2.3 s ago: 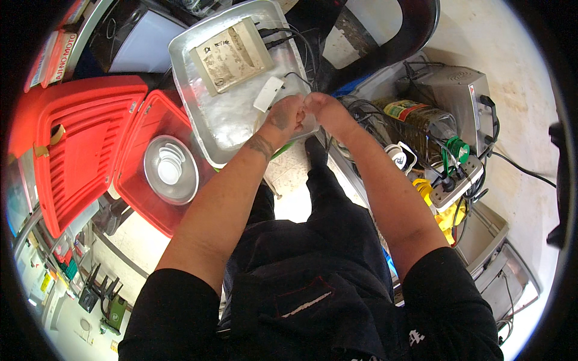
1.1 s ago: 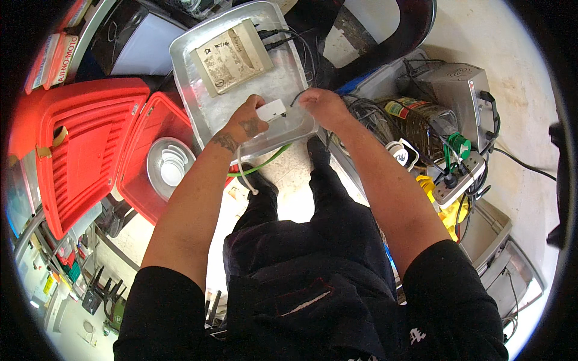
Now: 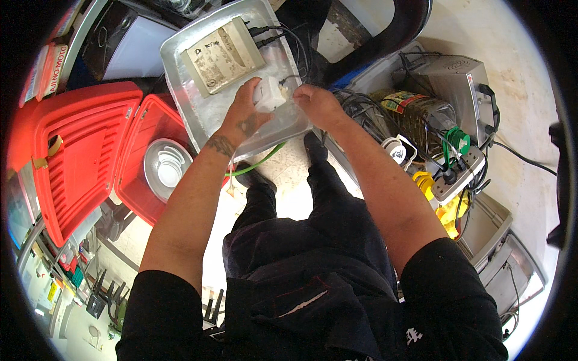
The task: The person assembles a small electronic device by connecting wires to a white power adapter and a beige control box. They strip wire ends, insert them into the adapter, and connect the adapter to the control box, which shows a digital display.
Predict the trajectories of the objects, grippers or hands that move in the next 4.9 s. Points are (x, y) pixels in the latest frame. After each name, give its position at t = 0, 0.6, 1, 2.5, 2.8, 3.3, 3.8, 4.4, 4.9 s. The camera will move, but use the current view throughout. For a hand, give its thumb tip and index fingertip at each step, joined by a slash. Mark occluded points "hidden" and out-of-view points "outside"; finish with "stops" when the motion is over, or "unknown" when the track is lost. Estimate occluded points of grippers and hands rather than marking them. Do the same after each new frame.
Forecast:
white power adapter: (269, 94) (263, 60) (303, 74) (302, 84) (298, 98) (295, 124) (290, 93) stops
left hand: (272, 115)/(258, 79) (281, 64)/(263, 65) (301, 105)/(283, 68) (263, 86)/(263, 79) (238, 104)/(240, 78) (282, 118)/(294, 97) (282, 103)/(280, 68) (273, 97)/(277, 69) (269, 94)/(278, 69)
right hand: (296, 101)/(296, 99) (295, 88)/(293, 99) (293, 80)/(301, 92) (296, 82)/(298, 79) (293, 97)/(295, 93) (299, 114)/(298, 105) (314, 95)/(310, 91) (312, 101)/(313, 99) (310, 100)/(313, 99)

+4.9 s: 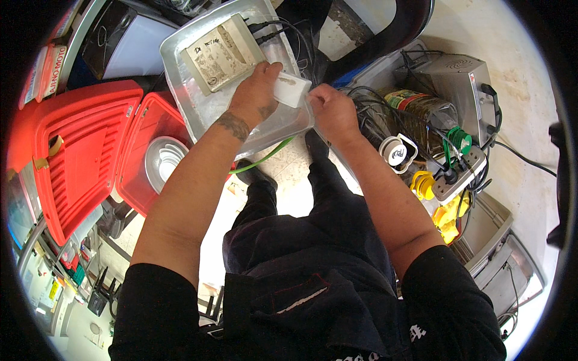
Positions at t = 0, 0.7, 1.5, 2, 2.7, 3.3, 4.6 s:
white power adapter: (291, 89) (292, 97) (294, 92) (295, 97) (283, 91) (281, 88) (274, 95)
left hand: (271, 92)/(279, 67) (269, 99)/(283, 74) (277, 98)/(280, 72) (270, 100)/(283, 75) (287, 100)/(265, 71) (287, 94)/(266, 75) (185, 133)/(185, 133)
right hand: (311, 99)/(314, 97) (312, 104)/(312, 103) (318, 100)/(319, 98) (313, 105)/(315, 105) (303, 126)/(298, 114) (303, 137)/(314, 121) (298, 130)/(312, 110)

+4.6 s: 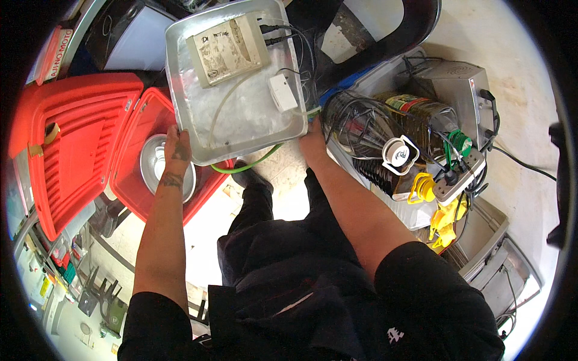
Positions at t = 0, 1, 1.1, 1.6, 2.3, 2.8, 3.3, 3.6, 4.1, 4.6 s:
green hose with clear tip: (256, 163) (256, 163) (256, 163) (256, 163) (256, 163) (253, 168) (251, 188) stops
left hand: (184, 130)/(183, 130) (187, 130)/(185, 129) (188, 129)/(185, 128) (200, 135)/(193, 128) (192, 144)/(185, 132) (189, 148)/(185, 135) (198, 176)/(188, 165) (218, 200)/(214, 190) (229, 194)/(226, 182) (234, 152)/(228, 142)
right hand: (297, 132)/(312, 112) (314, 151)/(319, 134) (318, 157)/(322, 139) (321, 165)/(322, 149) (311, 141)/(311, 131) (305, 141)/(307, 137) (369, 185)/(370, 174) (391, 148)/(389, 132) (345, 138)/(341, 133) (373, 139)/(365, 131)

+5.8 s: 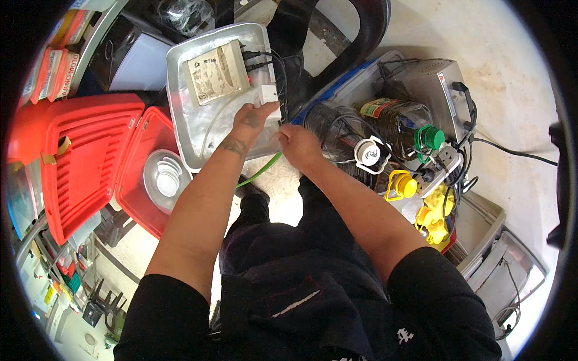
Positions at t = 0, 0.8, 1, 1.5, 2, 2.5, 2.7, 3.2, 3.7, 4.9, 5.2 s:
white power adapter: (269, 99) (261, 77) (273, 86) (259, 107) (259, 107) (259, 107) (259, 107) (259, 107) (265, 108) (268, 110) (271, 110)
green hose with clear tip: (262, 170) (265, 168) (270, 165) (276, 159) (209, 187) (208, 187) (207, 187) (209, 187) (269, 167) stops
left hand: (276, 103)/(270, 114) (279, 83)/(265, 95) (280, 93)/(259, 91) (271, 127)/(265, 113) (294, 138)/(293, 133) (293, 142)/(285, 137) (295, 141)/(286, 140) (293, 144)/(290, 136) (267, 115)/(254, 113) (263, 91)/(267, 109) (265, 95)/(268, 111)
right hand: (279, 135)/(283, 133) (280, 138)/(289, 142) (292, 127)/(296, 128) (300, 126)/(298, 126) (299, 116)/(302, 117) (312, 126)/(318, 117) (321, 123)/(324, 110) (283, 124)/(285, 120) (286, 127)/(286, 123) (283, 120)/(287, 121) (285, 121)/(289, 123)

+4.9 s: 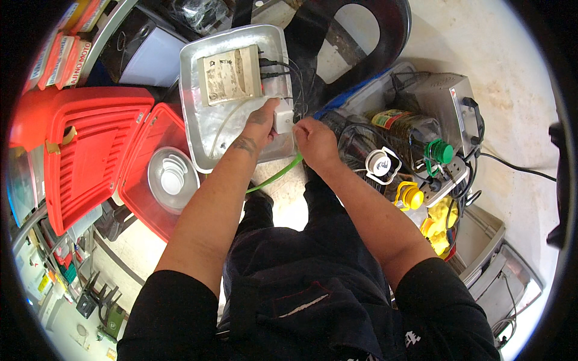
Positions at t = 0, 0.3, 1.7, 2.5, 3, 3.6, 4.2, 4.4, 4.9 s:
beige control box: (229, 76) (229, 76) (229, 76) (229, 76) (229, 76) (225, 78) (231, 106) stops
green hose with clear tip: (275, 176) (276, 176) (277, 171) (252, 181) stops
left hand: (276, 98)/(280, 117) (278, 102)/(280, 119) (287, 110)/(275, 113) (202, 160)/(199, 155) (221, 164)/(221, 161) (231, 168)/(231, 164) (229, 161)/(228, 158) (228, 160)/(227, 159) (200, 216)/(197, 206)
right hand: (296, 129)/(299, 130) (297, 130)/(302, 132) (299, 133)/(301, 134) (290, 130)/(298, 123) (257, 89)/(271, 89) (255, 86)/(265, 87) (263, 109)/(269, 103) (265, 113)/(270, 107) (333, 197)/(336, 184)

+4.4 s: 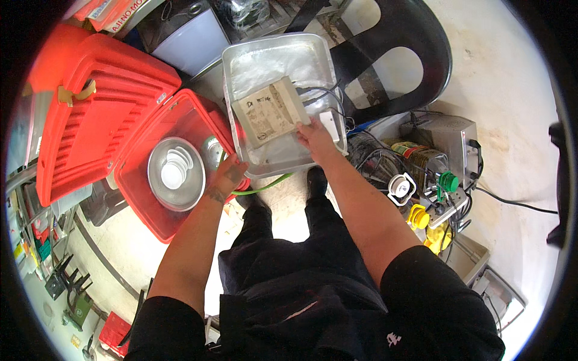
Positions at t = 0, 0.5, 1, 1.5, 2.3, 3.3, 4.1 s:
left hand: (247, 163)/(245, 162) (205, 215)/(202, 205) (181, 281)/(181, 279) (231, 278)/(223, 269) (164, 251)/(165, 245) (241, 154)/(240, 157) (268, 135)/(263, 125)
right hand: (297, 124)/(299, 119) (348, 213)/(351, 201) (375, 242)/(378, 236) (425, 274)/(428, 269) (377, 299)/(380, 296) (347, 212)/(341, 208) (292, 120)/(287, 124)

